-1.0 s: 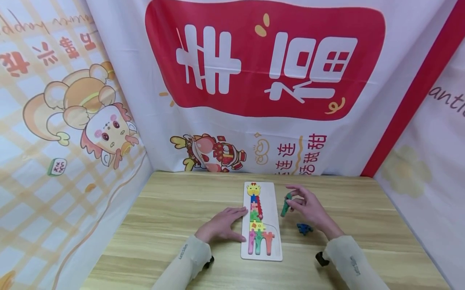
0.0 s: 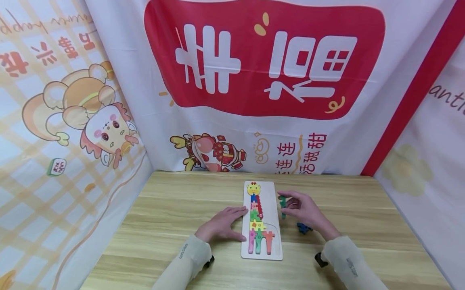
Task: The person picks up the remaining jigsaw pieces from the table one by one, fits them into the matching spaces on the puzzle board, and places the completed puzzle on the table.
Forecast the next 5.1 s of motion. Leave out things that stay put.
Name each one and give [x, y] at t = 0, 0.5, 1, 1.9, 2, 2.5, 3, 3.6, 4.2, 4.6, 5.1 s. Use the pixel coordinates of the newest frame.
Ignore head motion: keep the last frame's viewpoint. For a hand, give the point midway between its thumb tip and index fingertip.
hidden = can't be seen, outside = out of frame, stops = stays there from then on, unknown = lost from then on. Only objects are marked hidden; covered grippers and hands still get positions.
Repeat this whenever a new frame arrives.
dark green giraffe leg puzzle piece: [283, 206] [280, 207] [280, 208] [277, 238] stops
right hand: [276, 201] [273, 202] [274, 202] [269, 233] [268, 233] [268, 234] [269, 236] [268, 236] [269, 234] [294, 219] [297, 229]

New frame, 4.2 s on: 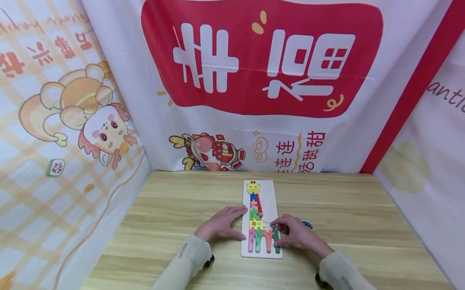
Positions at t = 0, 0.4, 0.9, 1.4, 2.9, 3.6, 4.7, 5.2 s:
blue jigsaw puzzle piece: [307, 225] [307, 225] [302, 226] [303, 224] [307, 211] [302, 207] [294, 211] [285, 219]
right hand: [268, 233] [293, 218] [296, 228] [295, 222] [295, 207] [293, 205] [285, 210] [276, 217]

